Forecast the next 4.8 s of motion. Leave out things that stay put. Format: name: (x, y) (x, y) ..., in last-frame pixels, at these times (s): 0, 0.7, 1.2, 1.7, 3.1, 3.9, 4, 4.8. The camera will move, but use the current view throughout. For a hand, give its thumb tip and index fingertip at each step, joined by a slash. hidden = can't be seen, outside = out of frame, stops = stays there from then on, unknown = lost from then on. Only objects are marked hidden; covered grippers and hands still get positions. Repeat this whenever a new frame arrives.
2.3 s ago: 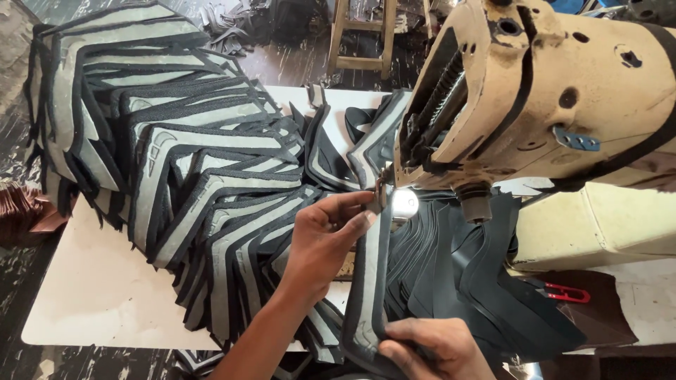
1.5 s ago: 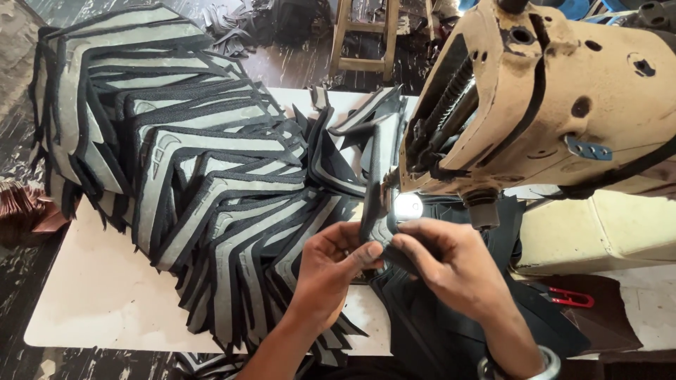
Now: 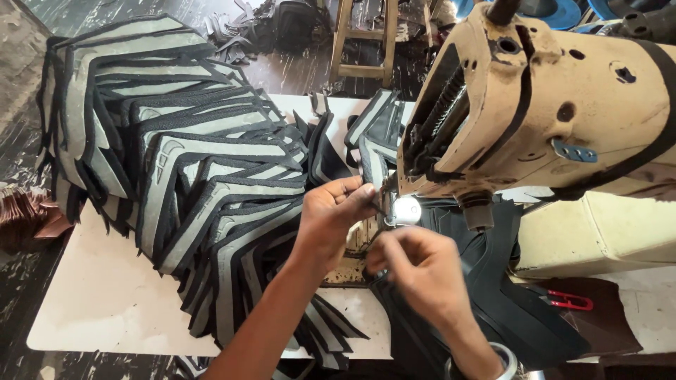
grey and black V-shaped shoe panel: hidden hidden hidden hidden (371, 301) (366, 312) (366, 305) (376, 220)
left hand: (371, 191)/(376, 186) (302, 237)/(300, 235) unknown
right hand: (381, 244)/(372, 252) (303, 377)/(303, 370) (433, 300)/(462, 285) (446, 321)/(460, 305) (383, 352)/(385, 343) (377, 363)/(383, 350) (378, 350)/(384, 336) (395, 244)/(391, 238)

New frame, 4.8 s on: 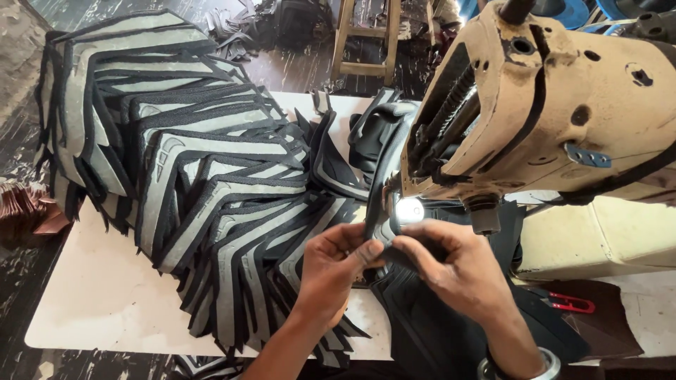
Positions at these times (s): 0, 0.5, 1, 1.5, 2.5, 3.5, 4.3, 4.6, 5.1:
grey and black V-shaped shoe panel: (381, 224) (381, 221) (382, 189) (378, 168) (374, 173) stops
grey and black V-shaped shoe panel: hidden hidden hidden hidden (316, 267) (383, 300) (371, 320) (370, 316) (375, 293)
black V-shaped lining piece: hidden hidden hidden hidden (476, 286) (408, 286) hidden hidden hidden
left hand: (379, 247)/(378, 231) (377, 244)/(381, 225) (375, 244)/(379, 230) (373, 181)/(379, 173) (326, 243)/(328, 263) (372, 297)/(377, 291) (372, 276)/(371, 257) (377, 255)/(379, 240) (384, 231)/(373, 188)
right hand: (401, 248)/(397, 241) (388, 271)/(383, 260) (380, 277)/(378, 271) (396, 233)/(389, 242) (458, 298)/(452, 308) (410, 322)/(398, 320) (390, 374)/(389, 364) outside/(390, 372) (393, 331)/(390, 323)

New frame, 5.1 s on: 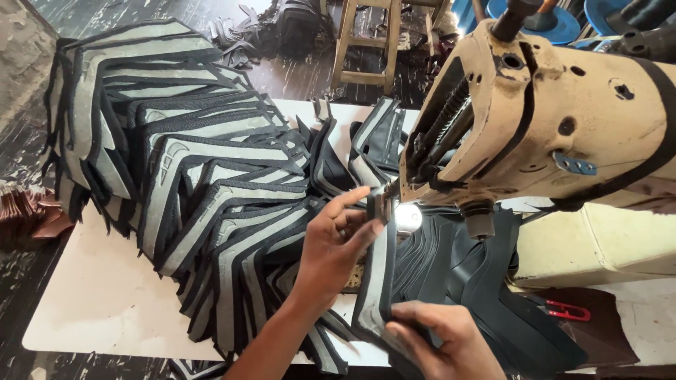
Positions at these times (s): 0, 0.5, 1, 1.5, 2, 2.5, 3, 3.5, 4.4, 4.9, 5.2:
grey and black V-shaped shoe panel: (373, 296) (379, 234) (379, 229) (376, 213) (371, 175) (370, 160) stops
grey and black V-shaped shoe panel: hidden hidden hidden hidden hidden hidden hidden (303, 275) (366, 320) stops
black V-shaped lining piece: hidden hidden hidden hidden hidden (437, 301) (440, 301) (396, 295) hidden hidden hidden
left hand: (381, 233)/(371, 191) (374, 261)/(377, 243) (377, 233)/(379, 211) (367, 263)/(369, 251) (370, 202)/(377, 201) (314, 268)/(300, 254) (289, 284)/(289, 264) (310, 283)/(309, 249) (372, 279)/(374, 273) (383, 264)/(376, 242) (383, 237)/(381, 218)
right hand: (391, 332)/(387, 324) (398, 267)/(384, 254) (388, 257)/(385, 245) (378, 291)/(369, 287) (388, 237)/(381, 246) (434, 325)/(451, 314) (445, 314)/(450, 318) (406, 310)/(398, 303) outside/(382, 365) (402, 373)/outside (376, 376)/(384, 367)

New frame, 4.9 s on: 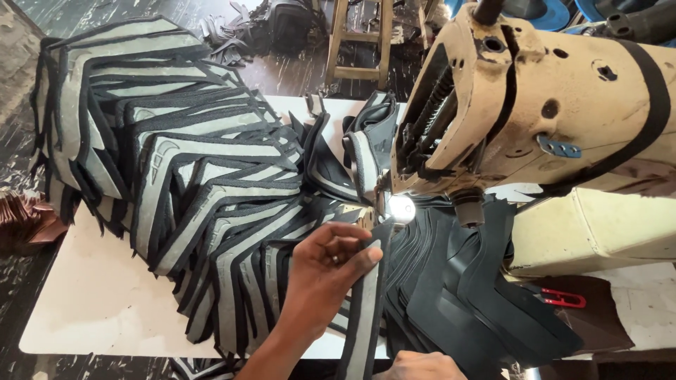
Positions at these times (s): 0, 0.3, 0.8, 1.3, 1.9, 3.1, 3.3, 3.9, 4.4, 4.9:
grey and black V-shaped shoe panel: (365, 317) (364, 310) (366, 272) (370, 224) (368, 218) (360, 140) stops
grey and black V-shaped shoe panel: hidden hidden hidden hidden hidden hidden hidden (282, 256) (368, 271) (380, 303)
black V-shaped lining piece: hidden hidden hidden hidden hidden (429, 297) (429, 297) (429, 300) (391, 278) (403, 282)
left hand: (378, 258)/(371, 236) (378, 231)/(376, 212) (368, 249)/(370, 221) (371, 251)/(372, 234) (362, 254)/(367, 235) (266, 240)/(255, 227) (236, 267)/(227, 241) (274, 249)/(293, 235) (361, 277)/(375, 273) (366, 307)/(378, 285)
right hand: (401, 367)/outside (374, 370)/(381, 361) (381, 307)/(380, 296) (397, 246)/(386, 236) (375, 278)/(370, 274) (415, 310)/(443, 304) (430, 317)/(443, 319) (452, 316)/(447, 303) (396, 297)/(400, 297) (404, 323)/(393, 319)

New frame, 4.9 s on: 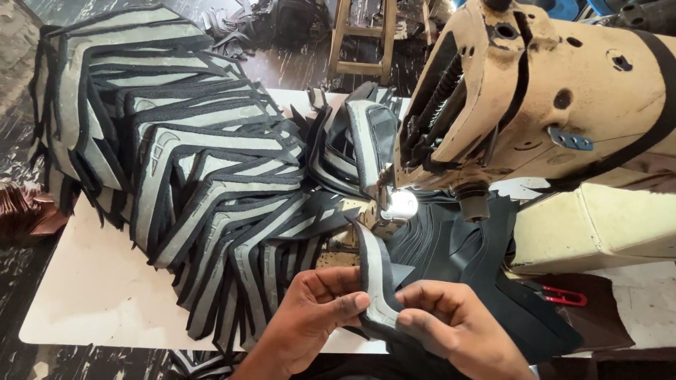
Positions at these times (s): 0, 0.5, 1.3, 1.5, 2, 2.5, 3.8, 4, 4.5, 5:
grey and black V-shaped shoe panel: (378, 298) (356, 297) (365, 305) (370, 288) (373, 225) (372, 215) (366, 153) stops
grey and black V-shaped shoe panel: hidden hidden hidden hidden hidden hidden hidden hidden (343, 284) (370, 315)
black V-shaped lining piece: hidden hidden hidden hidden hidden hidden hidden (438, 297) (409, 273) hidden
left hand: (364, 301)/(376, 279) (355, 273)/(357, 251) (370, 221)/(365, 191) (369, 201)/(357, 174) (368, 250)/(371, 227) (369, 213)/(371, 196) (337, 205)/(337, 212) (319, 282)/(291, 270) (349, 262)/(357, 271) (375, 260)/(384, 263)
right hand: (402, 318)/(391, 314) (379, 348)/(374, 339) (379, 361)/(380, 352) (380, 329)/(377, 319) (387, 263)/(377, 252) (379, 248)/(373, 236) (414, 275)/(423, 284) (430, 323)/(455, 318) (428, 293)/(419, 269) (391, 343)/(390, 338)

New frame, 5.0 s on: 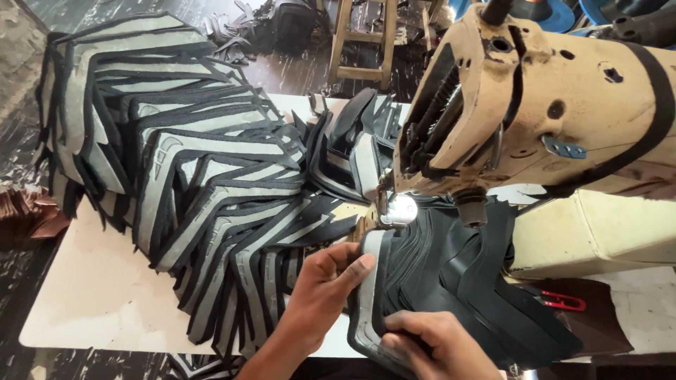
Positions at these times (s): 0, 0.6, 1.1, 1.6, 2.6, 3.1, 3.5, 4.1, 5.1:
grey and black V-shaped shoe panel: (367, 317) (360, 315) (358, 313) (361, 296) (372, 208) (367, 212) (362, 168) (363, 148) (363, 148)
black V-shaped lining piece: hidden hidden hidden hidden hidden hidden hidden (429, 291) (403, 256)
left hand: (372, 263)/(381, 265) (363, 259)/(377, 250) (363, 243)/(354, 215) (367, 233)/(353, 199) (365, 218)/(366, 197) (355, 263)/(360, 256) (361, 219)/(366, 218) (291, 247)/(288, 226) (364, 269)/(380, 267)
right hand: (388, 344)/(387, 339) (383, 372)/(377, 369) (389, 368)/(379, 378) (371, 347)/(370, 331) (383, 242)/(380, 225) (371, 288)/(365, 283) (375, 247)/(364, 246) (422, 318)/(446, 307) (374, 306)/(378, 291)

